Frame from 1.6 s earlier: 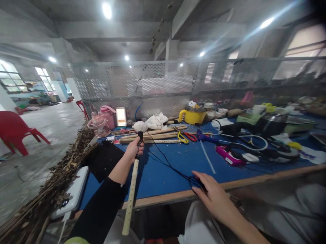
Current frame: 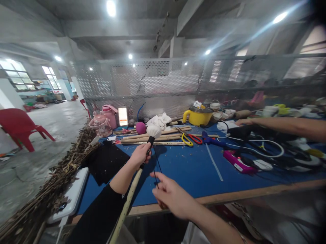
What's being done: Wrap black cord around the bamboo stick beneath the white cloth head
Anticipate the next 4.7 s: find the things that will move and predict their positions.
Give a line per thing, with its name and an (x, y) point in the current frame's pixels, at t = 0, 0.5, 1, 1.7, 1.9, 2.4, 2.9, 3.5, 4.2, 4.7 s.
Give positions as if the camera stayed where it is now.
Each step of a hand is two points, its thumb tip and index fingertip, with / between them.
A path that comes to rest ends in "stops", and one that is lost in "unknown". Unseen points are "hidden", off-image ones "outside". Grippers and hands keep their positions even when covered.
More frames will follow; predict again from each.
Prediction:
bamboo stick with white cloth head: (137, 179) (142, 183) (139, 176) (147, 171) (146, 170) (152, 175) (147, 174) (146, 175) (145, 174) (151, 174)
black cord: (157, 185) (175, 201) (169, 186) (177, 180) (177, 177) (178, 181) (182, 178) (182, 180) (178, 172) (177, 173)
left hand: (152, 143)/(153, 148) (160, 148)/(159, 153) (153, 143)/(152, 147) (151, 135)/(154, 139) (153, 137)/(157, 149) (161, 146)/(155, 144) (156, 144)/(152, 143) (156, 144)/(156, 147) (154, 142)/(150, 142) (156, 144)/(161, 150)
right hand: (155, 190)/(150, 175) (164, 156)/(159, 144) (157, 150)/(151, 143) (156, 140)/(159, 143) (158, 140)/(157, 140) (155, 140)/(157, 144) (159, 140)/(160, 144) (156, 142)/(162, 146) (158, 141)/(160, 146) (159, 142)/(159, 145)

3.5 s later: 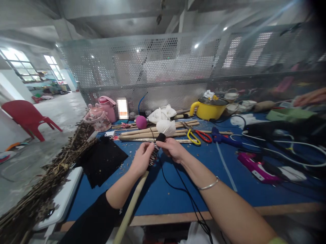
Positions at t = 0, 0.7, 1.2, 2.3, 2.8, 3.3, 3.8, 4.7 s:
black cord: (185, 190) (181, 181) (180, 183) (179, 178) (178, 179) (180, 182) stops
left hand: (156, 144)/(156, 146) (153, 143)/(149, 142) (156, 145)/(161, 151) (157, 145)/(151, 142) (156, 145)/(158, 148) (156, 147)/(152, 143) stops

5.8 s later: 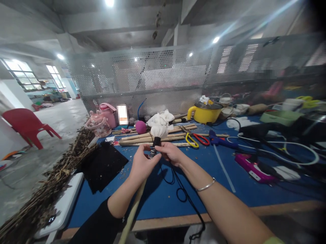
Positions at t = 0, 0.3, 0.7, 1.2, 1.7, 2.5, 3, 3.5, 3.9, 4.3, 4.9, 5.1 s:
bamboo stick with white cloth head: (142, 186) (141, 182) (142, 182) (143, 184) (143, 180) (148, 179) (150, 178) (148, 181) (149, 181) (148, 181) (145, 183) (144, 181)
black cord: (179, 183) (177, 178) (176, 177) (175, 178) (174, 176) (175, 174) (175, 171) (173, 173) stops
left hand: (159, 154)/(152, 147) (155, 149)/(150, 146) (156, 148)/(153, 146) (160, 152)/(153, 148) (155, 146)/(153, 148) (160, 151)/(157, 148) (159, 149)/(155, 151) (158, 149)/(156, 151) (157, 149)/(154, 151) (157, 149)/(154, 151) (159, 154)/(153, 149) (158, 153)/(154, 149)

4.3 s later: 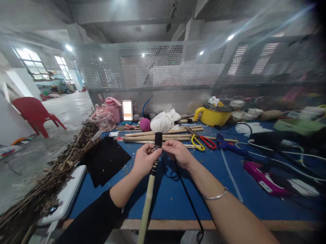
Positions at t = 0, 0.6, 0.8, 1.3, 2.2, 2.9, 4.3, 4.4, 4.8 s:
bamboo stick with white cloth head: (151, 182) (147, 183) (146, 180) (148, 178) (147, 181) (145, 180) stops
left hand: (162, 149)/(158, 151) (164, 154)/(158, 148) (163, 153)/(159, 149) (161, 148)/(158, 145) (161, 157)/(156, 151) (161, 151)/(155, 148) (157, 146)/(151, 141) stops
right hand: (161, 146)/(165, 150) (159, 147)/(162, 150) (158, 146)/(160, 149) (162, 146)/(163, 149) (156, 151)/(156, 148) (159, 146)/(164, 149) stops

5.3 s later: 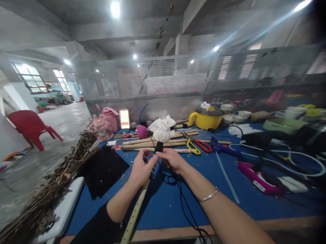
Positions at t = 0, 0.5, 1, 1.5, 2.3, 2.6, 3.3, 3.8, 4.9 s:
left hand: (156, 156)/(152, 152) (155, 154)/(153, 151) (156, 154)/(152, 150) (155, 154)/(152, 150) (159, 158)/(154, 155) (155, 154)/(152, 153) (155, 154)/(152, 152) (155, 153)/(160, 159) (156, 155)/(157, 156)
right hand: (155, 152)/(159, 156) (158, 151)/(161, 153) (161, 149)/(163, 152) (159, 150)/(162, 152) (155, 152)/(156, 153) (157, 153)/(158, 154) stops

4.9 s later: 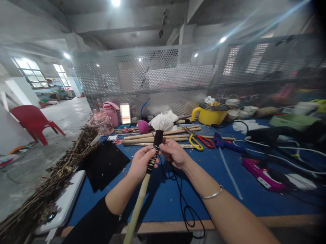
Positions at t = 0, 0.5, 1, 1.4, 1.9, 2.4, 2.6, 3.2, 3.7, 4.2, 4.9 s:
bamboo stick with white cloth head: (146, 181) (144, 186) (145, 183) (145, 182) (142, 188) (143, 187) (143, 187) (142, 187) (144, 185) stops
black cord: (179, 184) (179, 185) (179, 186) (179, 186) (178, 187) (175, 185) (176, 184) (174, 182) (176, 181) (176, 180) (174, 176)
left hand: (157, 149)/(158, 150) (162, 156)/(156, 150) (158, 149)/(155, 148) (158, 150)/(161, 152) (160, 154)/(155, 148) (158, 151)/(152, 147) (158, 152)/(152, 147) (159, 152)/(152, 146) (160, 153)/(153, 147) (160, 154)/(156, 149) (159, 151)/(154, 148)
right hand: (159, 145)/(160, 145) (155, 147)/(158, 148) (160, 145)/(163, 148) (160, 147)/(159, 146) (156, 147)/(158, 150) (158, 148)/(161, 152) (157, 148)/(161, 152) (157, 150)/(156, 149) (158, 148)/(160, 151) (159, 148)/(158, 146) (158, 146)/(162, 150)

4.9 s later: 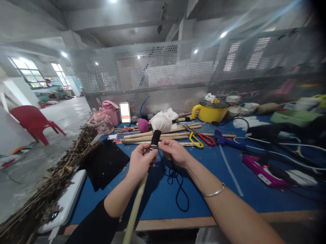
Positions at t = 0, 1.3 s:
left hand: (159, 149)/(154, 147) (150, 142)/(153, 149)
right hand: (158, 145)/(162, 149) (154, 149)/(155, 148)

